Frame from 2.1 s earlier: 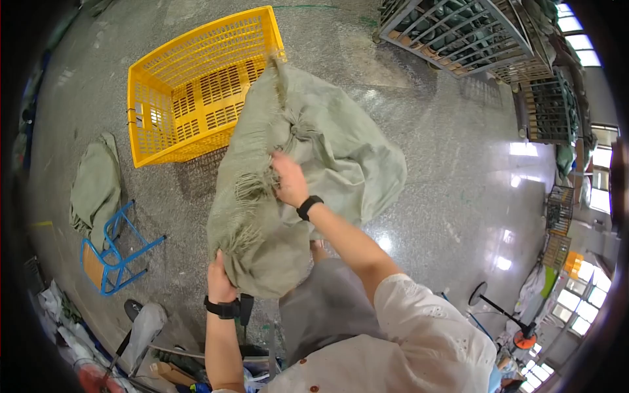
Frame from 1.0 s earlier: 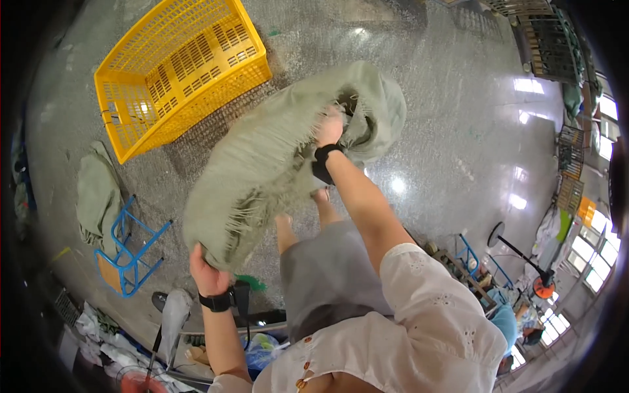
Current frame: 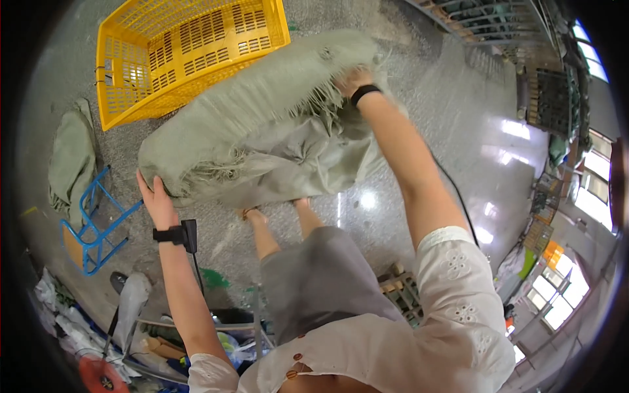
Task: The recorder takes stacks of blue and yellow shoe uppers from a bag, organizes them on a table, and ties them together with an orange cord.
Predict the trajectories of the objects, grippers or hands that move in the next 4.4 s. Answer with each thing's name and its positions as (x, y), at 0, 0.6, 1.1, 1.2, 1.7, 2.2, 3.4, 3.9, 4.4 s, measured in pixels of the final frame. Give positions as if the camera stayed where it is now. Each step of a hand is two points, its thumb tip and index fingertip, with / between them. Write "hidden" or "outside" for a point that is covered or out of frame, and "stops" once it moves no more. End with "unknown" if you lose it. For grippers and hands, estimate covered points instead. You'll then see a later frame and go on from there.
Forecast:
green woven sack: (270, 133) (300, 122) (296, 126) (296, 125) (317, 127) (305, 131) outside hidden hidden
stack of blue shoe uppers: hidden (271, 154) (271, 154) (260, 163) (237, 187) (147, 244) (231, 358) outside outside
ring bundle of blue shoe uppers: hidden hidden hidden hidden hidden (262, 160) hidden (87, 353) (135, 384)
left hand: (158, 174)/(150, 164) (269, 187)/(269, 180) (269, 183)/(266, 166) (274, 181)/(266, 158) (219, 225)/(210, 231) (154, 339)/(146, 337) (245, 376)/(242, 376) outside outside
right hand: (333, 83)/(332, 74) (319, 158)/(317, 142) (288, 150)/(290, 148) (279, 162)/(282, 157) (317, 146)/(318, 141) (280, 160)/(280, 158) unknown

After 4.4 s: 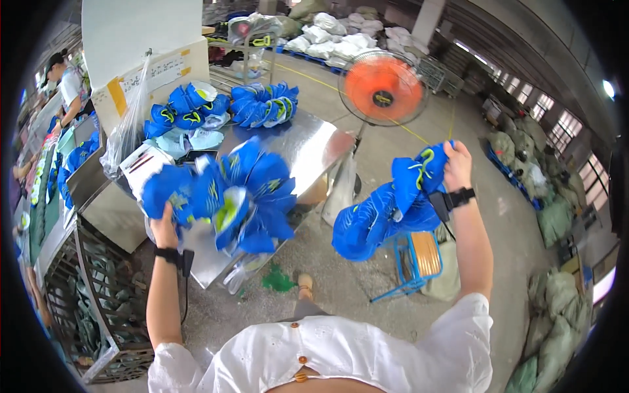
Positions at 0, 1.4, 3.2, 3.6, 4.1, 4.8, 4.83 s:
stack of blue shoe uppers: (228, 196) (217, 211) (216, 198) (217, 212) (216, 220) (218, 228) (218, 229)
ring bundle of blue shoe uppers: (388, 206) (311, 132) stops
stack of blue shoe uppers: hidden hidden (265, 161) (267, 177) (268, 183) stops
left hand: (168, 203)/(164, 198) (188, 221)/(183, 218) (201, 198)/(194, 185) (220, 168)/(219, 167) (221, 179)/(217, 177) (216, 174)/(219, 177) (217, 174)/(219, 177)
right hand: (445, 142)/(449, 147) (262, 243)/(258, 209) (285, 162)/(277, 157) (249, 158)/(236, 150) (231, 163)/(231, 160) (227, 169)/(229, 170) (228, 169)/(229, 170)

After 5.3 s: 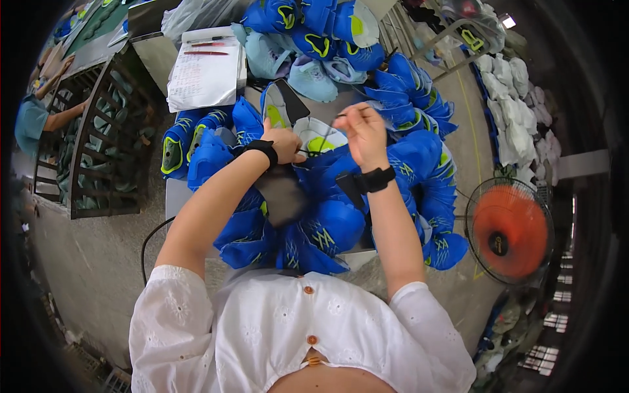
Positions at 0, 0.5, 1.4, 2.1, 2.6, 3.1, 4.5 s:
stack of blue shoe uppers: (236, 192) (237, 193) (228, 167) (228, 167) (231, 170) (233, 169) (247, 165)
stack of blue shoe uppers: (322, 206) (329, 208) (334, 200) (329, 204) (339, 204) (329, 201) (279, 277)
left hand: (302, 159)/(295, 150) (275, 111)/(269, 118) (348, 164)/(342, 149) (338, 164)/(342, 148) (250, 255)/(211, 235) (217, 241)/(190, 209) (235, 228)/(214, 198)
right hand: (356, 109)/(350, 111) (407, 107)/(400, 104) (434, 83)/(421, 82) (450, 185)/(456, 182) (273, 250)/(286, 222) (273, 264)/(277, 253) (254, 144)/(262, 120)

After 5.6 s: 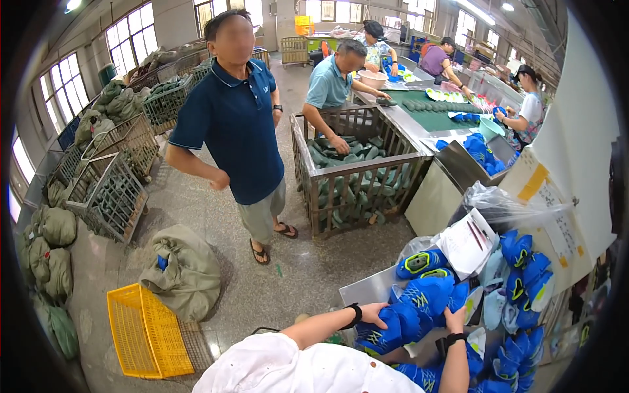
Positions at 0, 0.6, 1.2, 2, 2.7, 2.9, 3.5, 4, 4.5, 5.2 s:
stack of blue shoe uppers: (415, 309) (416, 314) (430, 303) (326, 249) (319, 231) (308, 223) (293, 227) (284, 228) (309, 200) (364, 138)
left hand: (385, 329)/(390, 307) (389, 335)/(396, 314) (385, 331)/(398, 310) (286, 281)/(294, 263) (282, 258)/(289, 243) (275, 253)/(278, 237) (260, 262)/(264, 243) (259, 264)/(260, 248) (279, 222)/(285, 210) (337, 134)/(342, 129)
right hand: (445, 308)/(461, 304) (447, 317)/(456, 311) (455, 312)/(473, 298) (347, 243)/(361, 231) (340, 225)/(352, 213) (330, 215)/(341, 203) (306, 215)/(317, 200) (302, 220)/(310, 206) (330, 198)/(339, 190) (389, 136)/(396, 136)

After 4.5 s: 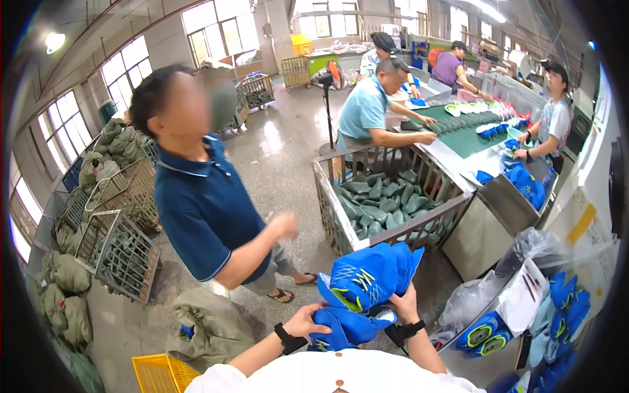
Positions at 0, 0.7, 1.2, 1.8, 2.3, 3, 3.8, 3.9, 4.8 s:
stack of blue shoe uppers: (362, 295) (417, 196) (435, 186) (485, 178) (513, 138) (515, 193) (520, 177) stops
left hand: (331, 331)/(334, 311) (389, 207)/(392, 195) (406, 187)/(413, 185) (458, 192)/(456, 186) (497, 150)/(495, 145) (506, 188)/(500, 189) (522, 170)/(527, 162) (540, 172)/(544, 167) (520, 392)/outside
right hand: (388, 291)/(396, 276) (449, 199)/(455, 195) (463, 181)/(471, 180) (501, 176)/(509, 175) (525, 138)/(534, 137) (530, 190)/(535, 191) (529, 185)/(530, 178) (538, 230)/(541, 226) outside

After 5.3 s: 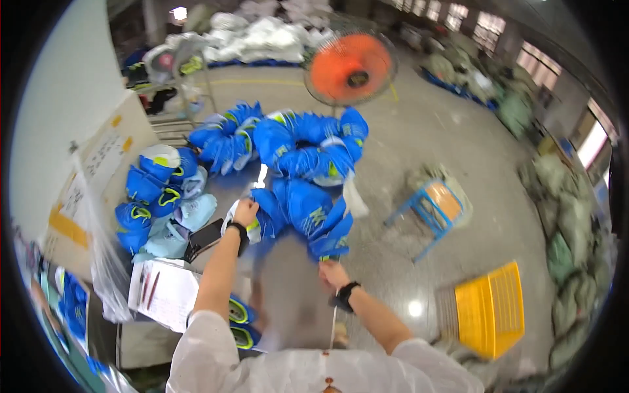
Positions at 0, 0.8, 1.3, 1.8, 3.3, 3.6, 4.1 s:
stack of blue shoe uppers: (298, 211) (326, 350) outside outside hidden hidden hidden
left hand: (255, 209)/(253, 207) outside outside outside unknown
right hand: (320, 264)/(321, 270) (330, 250)/(332, 253) outside outside unknown

